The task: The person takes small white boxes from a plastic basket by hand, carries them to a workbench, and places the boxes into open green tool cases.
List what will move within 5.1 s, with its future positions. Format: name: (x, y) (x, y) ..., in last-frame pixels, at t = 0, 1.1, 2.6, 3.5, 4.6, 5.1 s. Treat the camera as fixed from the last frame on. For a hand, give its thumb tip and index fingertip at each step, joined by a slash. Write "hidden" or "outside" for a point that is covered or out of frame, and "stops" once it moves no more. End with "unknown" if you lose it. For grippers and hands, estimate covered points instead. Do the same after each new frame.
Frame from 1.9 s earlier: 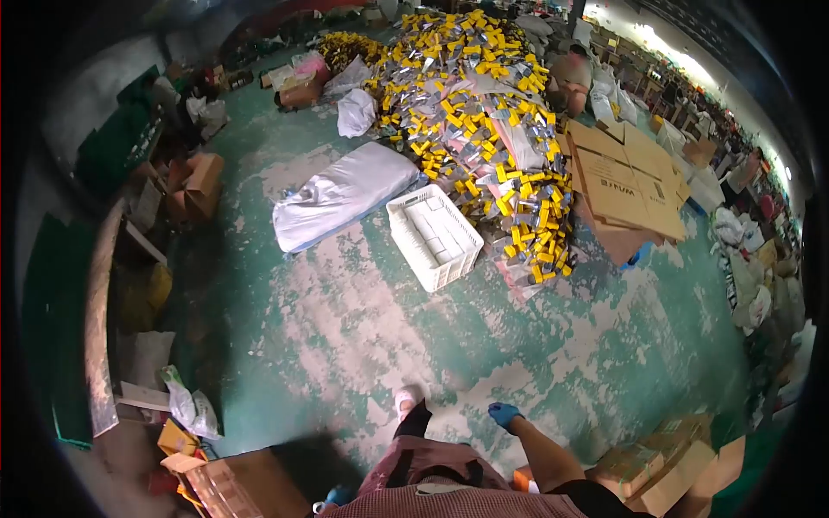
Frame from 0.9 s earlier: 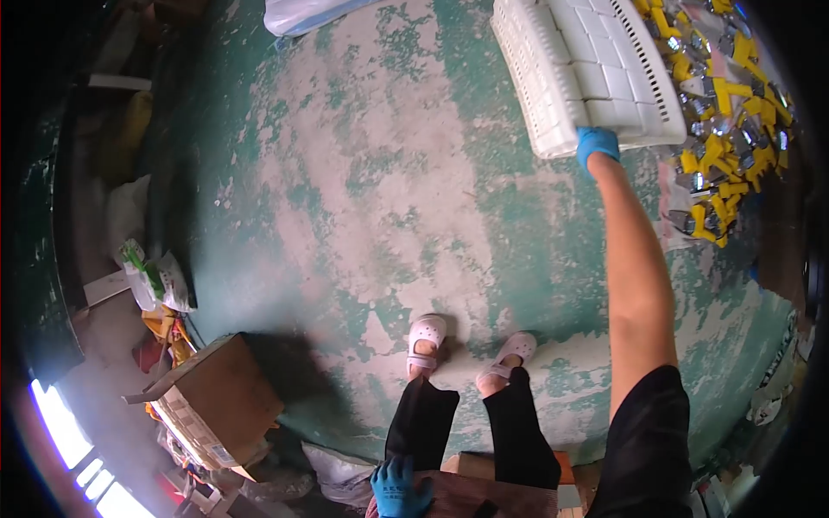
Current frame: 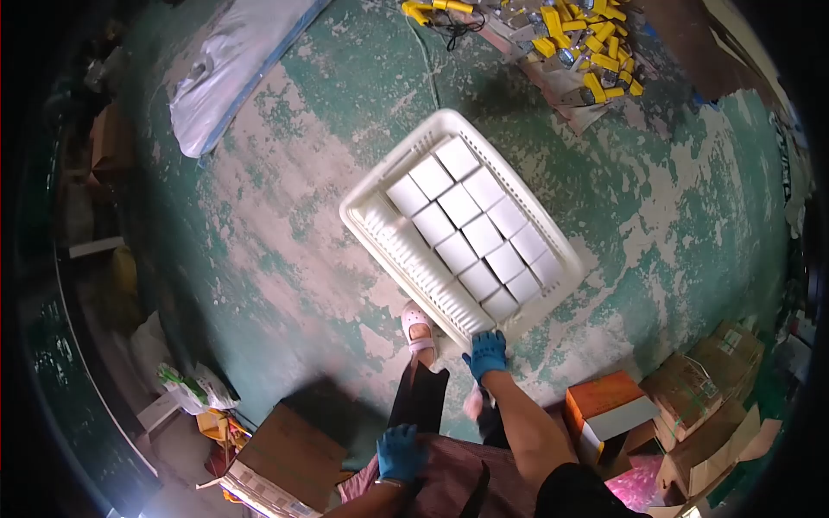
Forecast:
white plastic basket: (462, 231) (481, 309) (475, 414) stops
row of small white boxes: (433, 175) (433, 175) (459, 373) (462, 382) outside outside
left hand: (426, 443)/(415, 429) (428, 507)/(422, 498) (435, 416)/(413, 406) (455, 426)/(429, 414) outside outside
right hand: (462, 354)/(474, 334) (486, 387)/(485, 384) (475, 389)/(486, 366) (470, 392)/(471, 367) outside unknown

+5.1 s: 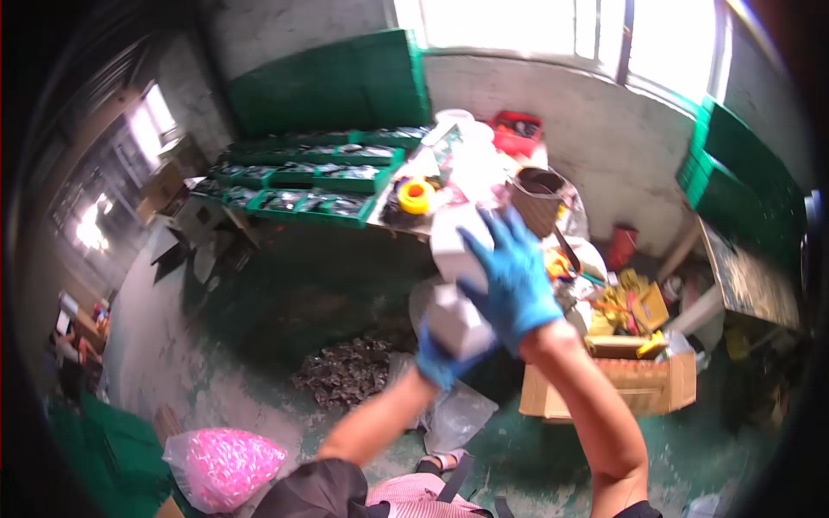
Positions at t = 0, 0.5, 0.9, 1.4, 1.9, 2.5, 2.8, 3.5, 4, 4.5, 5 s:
row of small white boxes: (460, 278) (355, 133) (355, 133) (355, 133) (355, 133) (355, 133) (355, 133) (355, 133) (355, 133) hidden hidden
row of small white boxes: hidden hidden outside outside outside outside outside outside (351, 254) (308, 148) (308, 148)
left hand: (474, 314)/(482, 287) (407, 356)/(405, 347) outside outside outside outside outside outside (399, 314)/(420, 324) (360, 252)/(373, 252) outside
right hand: (477, 289)/(472, 244) (533, 503)/(543, 489) outside outside outside outside outside outside (358, 305)/(348, 267) (454, 493)/(467, 484) outside

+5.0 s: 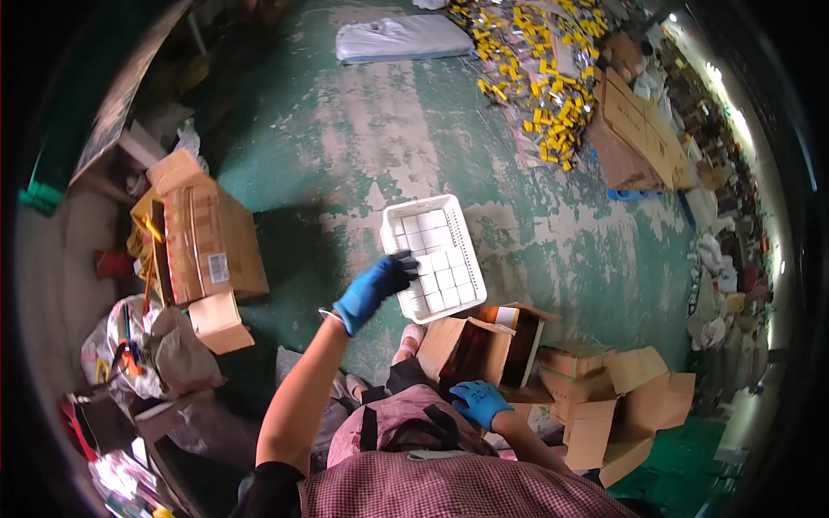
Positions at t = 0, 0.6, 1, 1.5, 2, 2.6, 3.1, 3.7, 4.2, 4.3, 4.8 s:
bunch of small white boxes: (435, 263) (435, 263) (433, 256) (444, 251) (487, 291) (422, 250) (429, 302) (338, 450) hidden hidden hidden
left hand: (387, 262)/(407, 256) (429, 279)/(426, 266) (426, 265)/(425, 246) (420, 265)/(429, 248) (418, 232)/(405, 232) (421, 239)/(408, 246) (429, 296)/(417, 300) (334, 424)/(337, 427) unknown
right hand: (453, 402)/(452, 388) (449, 276)/(449, 262) (442, 263)/(437, 245) (454, 254)/(455, 237) (501, 288)/(488, 290) (433, 258)/(418, 256) (452, 306)/(433, 313) (329, 436)/(323, 447) unknown

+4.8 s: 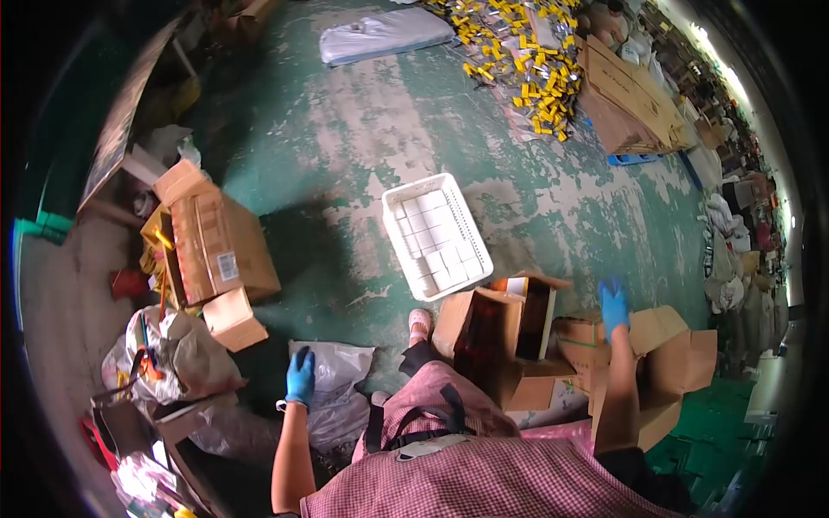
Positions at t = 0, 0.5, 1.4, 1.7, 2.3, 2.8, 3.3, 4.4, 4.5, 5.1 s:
bunch of small white boxes: hidden (452, 239) (442, 241) (443, 246) (445, 244) (441, 233) (431, 241) (431, 237) (432, 237) (439, 240)
left hand: (314, 357)/(312, 348) (433, 275)/(428, 261) (432, 264)/(435, 244) (426, 277)/(438, 255) (428, 263)/(432, 242) (431, 249)/(418, 236) (418, 263)/(427, 266) (424, 234)/(415, 249) (425, 236)/(411, 250) (432, 241)/(421, 238)
right hand: (596, 285)/(602, 274) (481, 264)/(480, 252) (455, 254)/(448, 239) (457, 276)/(446, 263) (444, 257)/(447, 237) (451, 244)/(453, 227) (441, 247)/(440, 231) (453, 232)/(443, 239) (454, 234)/(442, 239) (459, 251)/(445, 253)

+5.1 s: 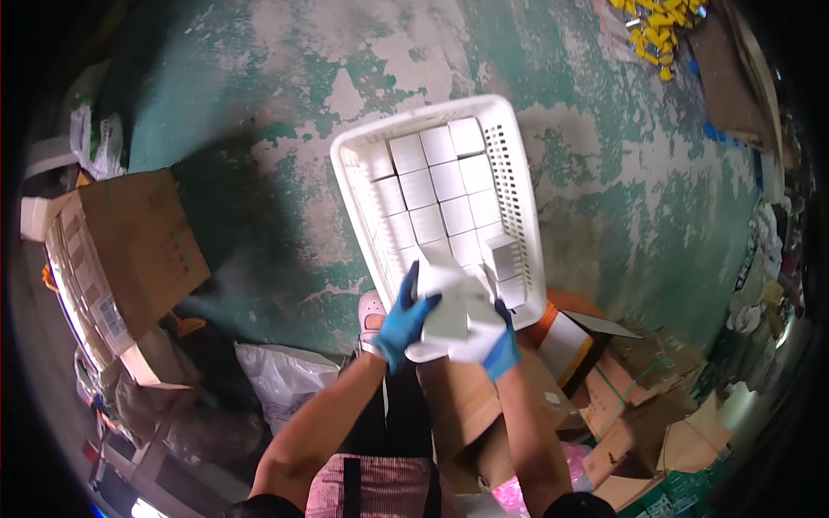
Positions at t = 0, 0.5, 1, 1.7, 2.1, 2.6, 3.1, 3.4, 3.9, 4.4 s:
bunch of small white boxes: (456, 311) outside outside hidden hidden hidden hidden hidden hidden hidden
left hand: (438, 299)/(415, 266) outside outside outside outside (238, 514)/(247, 510) (447, 367)/(439, 353) (436, 303)/(424, 303) (486, 293)/(474, 279) (500, 261)/(490, 241)
right hand: (494, 304)/(463, 296) outside/(431, 514) outside unknown

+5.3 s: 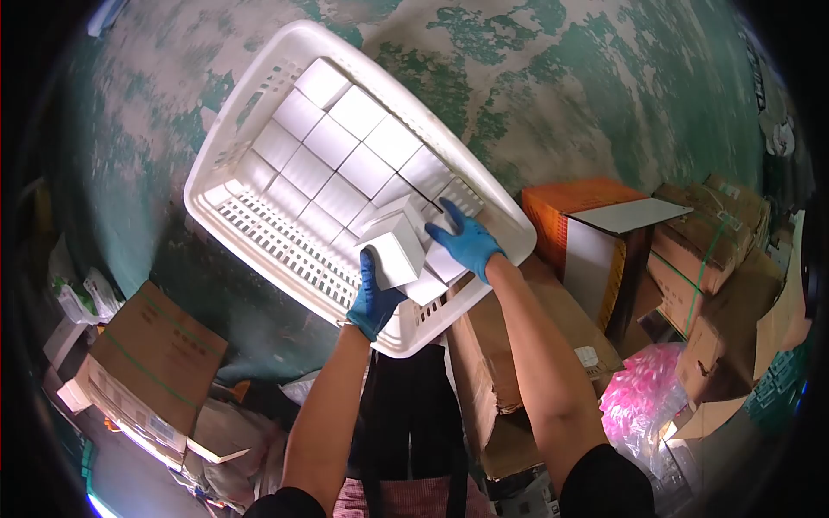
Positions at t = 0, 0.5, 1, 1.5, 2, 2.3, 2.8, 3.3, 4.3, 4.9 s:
bunch of small white boxes: (402, 242) (409, 340) outside outside outside outside outside outside outside outside
left hand: (367, 252)/(400, 244) (348, 415)/(376, 370) unknown
right hand: (428, 231)/(446, 206) (409, 378)/(421, 311) unknown

